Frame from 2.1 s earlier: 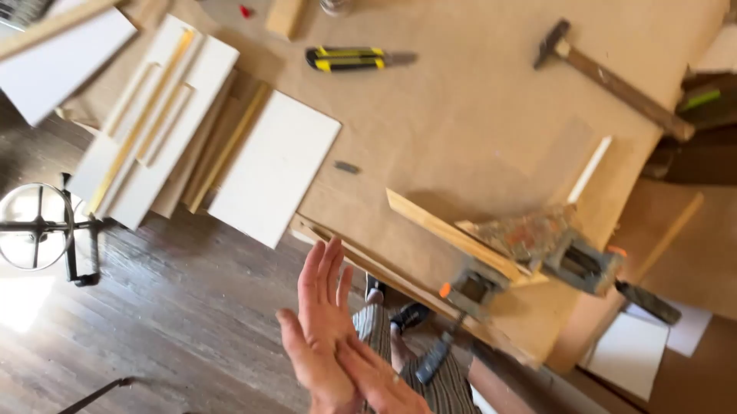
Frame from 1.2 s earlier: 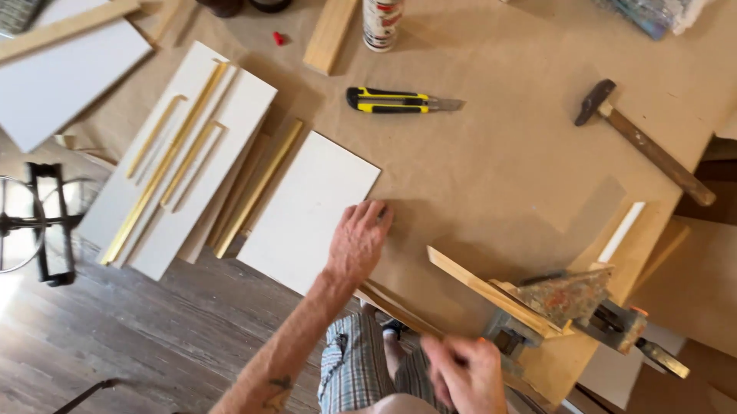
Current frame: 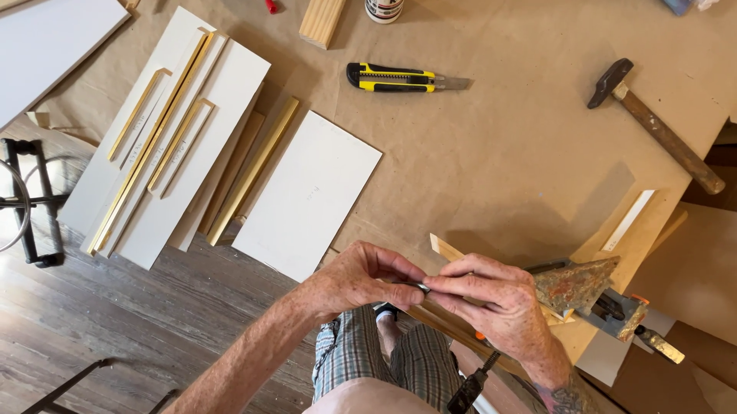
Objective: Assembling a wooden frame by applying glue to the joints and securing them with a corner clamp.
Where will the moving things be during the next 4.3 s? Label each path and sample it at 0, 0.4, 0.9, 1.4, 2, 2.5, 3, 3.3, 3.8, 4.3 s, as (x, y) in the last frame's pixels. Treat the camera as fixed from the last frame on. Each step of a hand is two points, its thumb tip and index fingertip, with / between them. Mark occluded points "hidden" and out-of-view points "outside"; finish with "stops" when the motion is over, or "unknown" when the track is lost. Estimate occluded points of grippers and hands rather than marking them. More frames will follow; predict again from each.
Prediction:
wooden-handled hammer: (654, 127) (654, 127) (654, 127) (654, 127) (654, 127) (654, 127) (654, 127) (654, 127) (654, 127) (637, 207)
small grey strip of nails: (420, 286) (422, 288) (436, 290) (477, 323) (409, 268) (409, 247) (399, 244) stops
left hand: (416, 299)/(427, 284) (424, 294)/(431, 290) (423, 294)/(433, 288) (475, 325)/(476, 323) (429, 276)/(427, 270) (430, 265)/(429, 249) (566, 319)/(563, 323) (570, 320)/(565, 327) (559, 323)/(566, 327) (554, 320)/(562, 328)
right hand: (431, 299)/(425, 280) (430, 300)/(429, 285) (445, 299)/(445, 291) (491, 340)/(492, 326) (549, 348)/(549, 344) (624, 364)/(622, 353) (574, 317)/(577, 314) (573, 318)/(576, 316) (714, 201)/(735, 182) unknown

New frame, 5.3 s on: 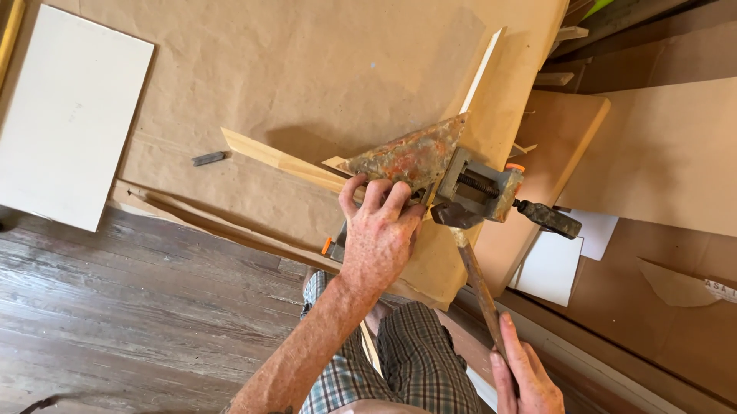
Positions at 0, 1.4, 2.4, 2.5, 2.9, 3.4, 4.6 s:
wooden-handled hammer: (474, 276) (486, 275) (498, 274) (504, 276) (533, 288) (548, 300) (512, 277)
left hand: (404, 210)/(412, 217) (406, 210)/(409, 217) (406, 207)/(410, 216) (403, 204)/(408, 213) (412, 228)/(423, 149) (409, 227)/(412, 149) (403, 229)/(409, 145)
right hand: (497, 359)/(506, 315) (499, 358)/(512, 313) (511, 363)/(528, 322) (517, 365)/(535, 327) (541, 390)/(567, 338) (548, 407)/(572, 352) (509, 366)/(529, 335)

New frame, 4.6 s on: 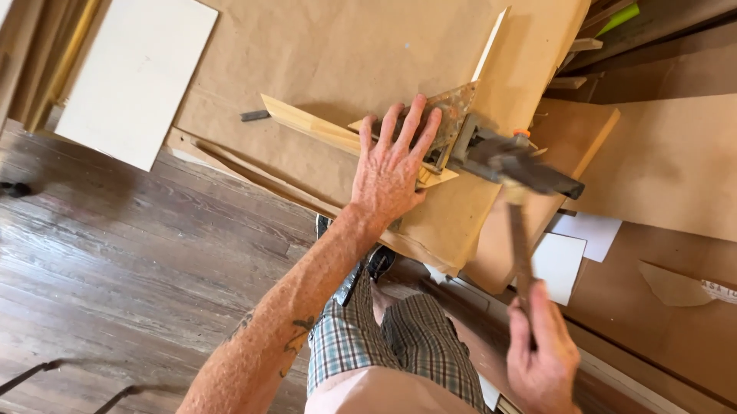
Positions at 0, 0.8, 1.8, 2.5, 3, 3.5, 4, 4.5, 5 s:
wooden-handled hammer: (519, 236) (479, 224) (553, 227) outside outside stops
metal corner clamp with black screw handles: (469, 141) (469, 141) (469, 141) (469, 141) (472, 157) stops
left hand: (421, 194)/(435, 110) (422, 196)/(437, 111) (433, 193)/(446, 118) (449, 221)/(433, 220) (383, 262)/(363, 279) (366, 274)/(365, 287) (384, 284)/(367, 302) (371, 293)/(344, 280) (350, 292)/(370, 303)
right hand: (513, 313)/(533, 281) (493, 302)/(506, 263) (553, 295)/(579, 259) (573, 36)/outside (517, 204)/(546, 202) (527, 199)/(535, 188) (537, 189)/(553, 184) (565, 180)/(545, 216) (559, 202)/(569, 197)

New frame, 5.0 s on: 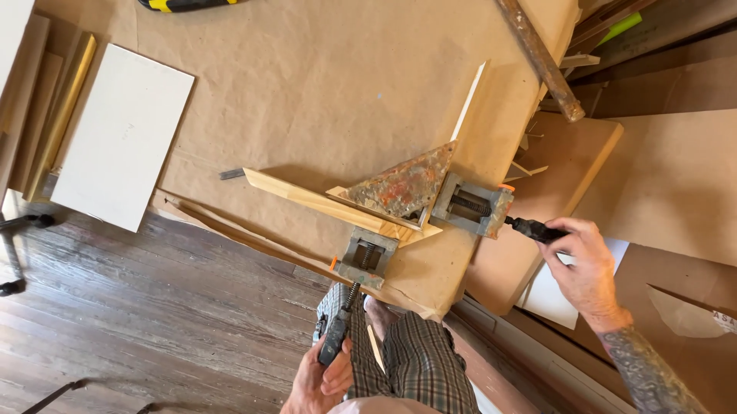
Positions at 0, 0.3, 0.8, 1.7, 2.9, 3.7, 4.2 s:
paint-stained triangular plate: (405, 187) (405, 187) (405, 187) (405, 187) (353, 115) (343, 130) (343, 130)
gold L-shaped frame section: (456, 135) (456, 135) (456, 135) (456, 135) (456, 135) (455, 144) (417, 220)
left hand: (332, 336)/(351, 348) (354, 347)/(324, 331) (334, 336)/(348, 357) (369, 281)/(334, 251) (385, 174)/(369, 149) (403, 219)/(413, 213) (446, 263)/(445, 203)
right hand: (539, 244)/(547, 240) (569, 212)/(528, 246) (545, 244)/(553, 231) (555, 238)/(553, 223) (553, 221)/(543, 245) (571, 254)/(584, 229) (523, 275)/(565, 185)

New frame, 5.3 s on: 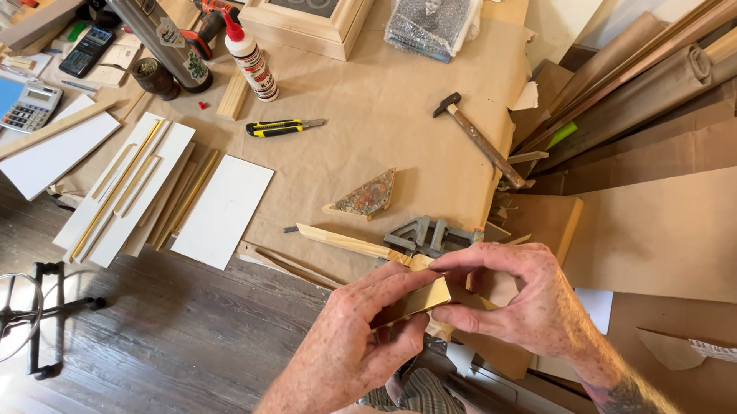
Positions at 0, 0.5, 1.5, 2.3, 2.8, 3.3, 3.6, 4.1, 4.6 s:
gold L-shaped frame section: (419, 300) (426, 307) (428, 319) (360, 287) (245, 219) (276, 215) stops
left hand: (419, 319)/(443, 279) (424, 327)/(457, 278) (433, 340)/(458, 309) (277, 326)/(278, 295) (230, 279)/(213, 269) (256, 268)/(245, 263) (262, 272)/(242, 263) (265, 318)/(235, 309) (294, 376)/(331, 315)
right hand: (434, 312)/(431, 268) (442, 315)/(442, 272) outside/(501, 316) (583, 383)/(558, 348) (615, 304)/(577, 290) (556, 343)/(492, 322) (480, 359)/(460, 350) (468, 337)/(442, 319) outside/(430, 376)

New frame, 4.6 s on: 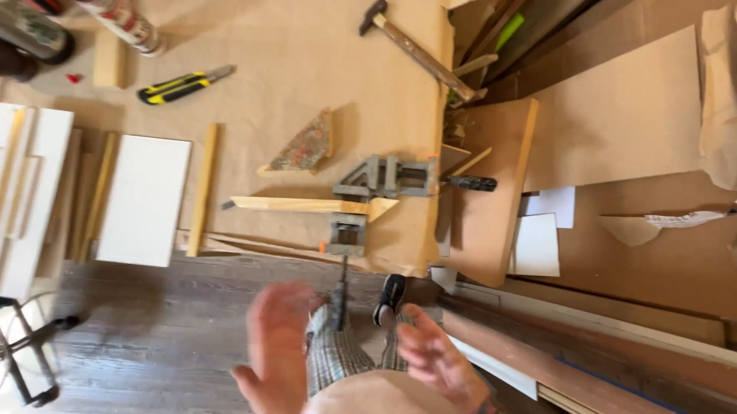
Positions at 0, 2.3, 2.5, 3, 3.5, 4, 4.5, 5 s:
yellow and black utility knife: (180, 86) (180, 86) (180, 86) (175, 60) (205, 39) (157, 22) outside outside
white glue bottle with red nozzle: (124, 21) (124, 21) outside (129, 19) (159, 63) (152, 58) (161, 71) hidden
left hand: (235, 367)/(272, 286) outside outside outside (80, 10)/outside outside outside outside
right hand: (443, 352)/(402, 311) (182, 239)/(188, 239) (164, 133)/(158, 105) (196, 72)/(174, 37) (206, 66)/(226, 47) (167, 55)/(182, 27) (93, 36)/(84, 3) (95, 33)/outside

